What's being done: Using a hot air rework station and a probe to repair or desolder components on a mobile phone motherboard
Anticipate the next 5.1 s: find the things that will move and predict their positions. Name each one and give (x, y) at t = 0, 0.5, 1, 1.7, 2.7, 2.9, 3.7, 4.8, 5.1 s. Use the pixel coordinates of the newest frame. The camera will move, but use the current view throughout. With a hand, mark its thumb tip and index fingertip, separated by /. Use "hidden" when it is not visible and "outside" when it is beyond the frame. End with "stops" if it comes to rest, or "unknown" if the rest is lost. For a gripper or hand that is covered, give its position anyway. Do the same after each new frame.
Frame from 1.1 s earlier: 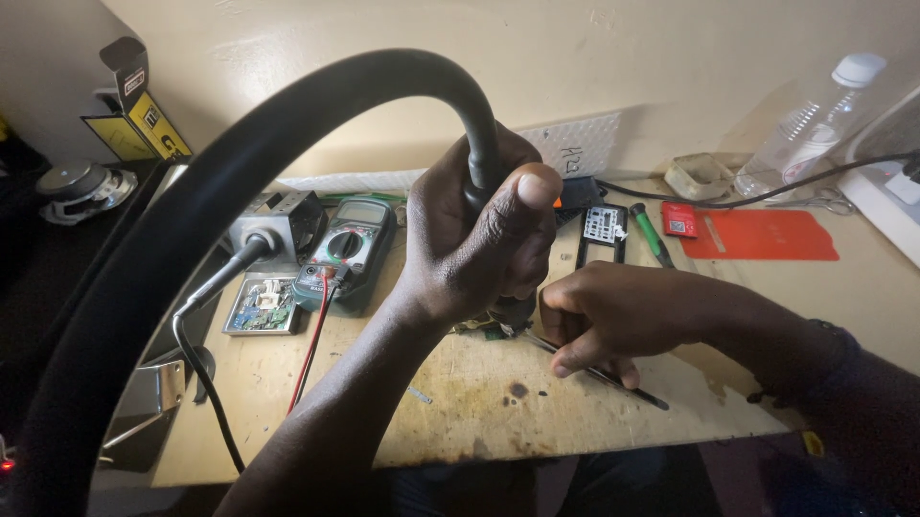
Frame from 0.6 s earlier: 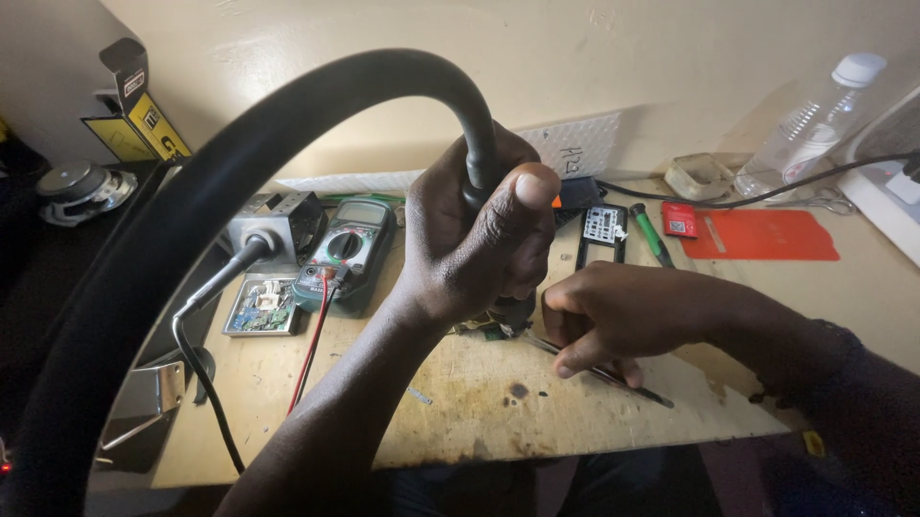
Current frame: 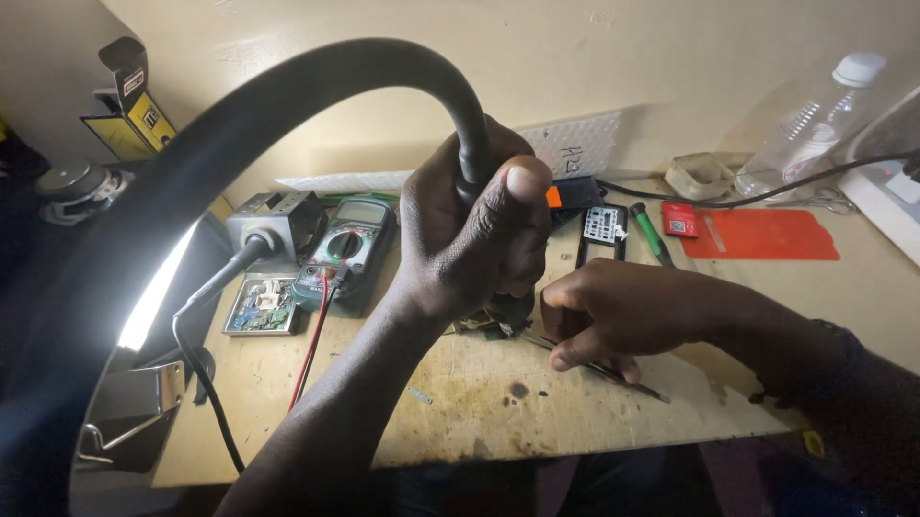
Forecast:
black hot air gun with hose: (490, 241) (490, 242) (492, 242) (493, 242) (493, 242) (494, 242) (487, 238) (472, 256) (459, 262)
metal tweezers: (594, 366) (594, 361) (584, 334) (568, 339) (566, 337) (567, 336) (567, 336) (569, 337) (568, 316)
tiny phone board component: hidden hidden hidden hidden hidden hidden hidden (535, 346) (537, 368)
left hand: (528, 173)/(531, 190) (533, 169)/(531, 190) (534, 168)/(528, 185) (533, 169)/(530, 190) (532, 174)/(530, 190) (533, 173)/(530, 190) (520, 164)/(515, 190) (453, 134)/(487, 180) (396, 110)/(458, 169)
right hand: (555, 370)/(573, 355) (554, 364)/(575, 354) (585, 334)/(593, 346) (566, 349)/(587, 345) (559, 348)/(577, 342) (555, 348)/(576, 345) (563, 349)/(581, 343) (568, 347)/(585, 345) (573, 322)/(584, 324)

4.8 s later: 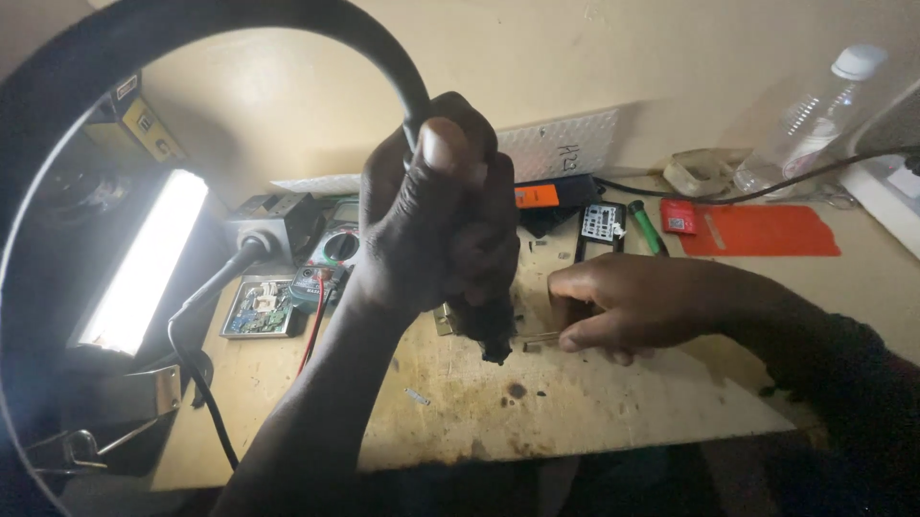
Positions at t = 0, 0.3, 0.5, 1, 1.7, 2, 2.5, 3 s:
black hot air gun with hose: (460, 258) (447, 264) (445, 262) (357, 295) (162, 487) outside outside (30, 469)
metal tweezers: (566, 336) (566, 315) (558, 276) (565, 220) (712, 202) (698, 194) (671, 179) (637, 189)
tiny phone board component: (532, 346) (535, 368) stops
left hand: (436, 134)/(475, 180) (377, 111)/(445, 169) (376, 103)/(440, 164) (227, 128)/(250, 181) outside unknown
right hand: (566, 346)/(583, 344) (570, 321)/(581, 322) (558, 284)/(566, 289) (556, 225)/(567, 229) (682, 206)/(691, 221) (716, 184)/(726, 191) (637, 169)/(660, 195) (602, 184)/(625, 200)

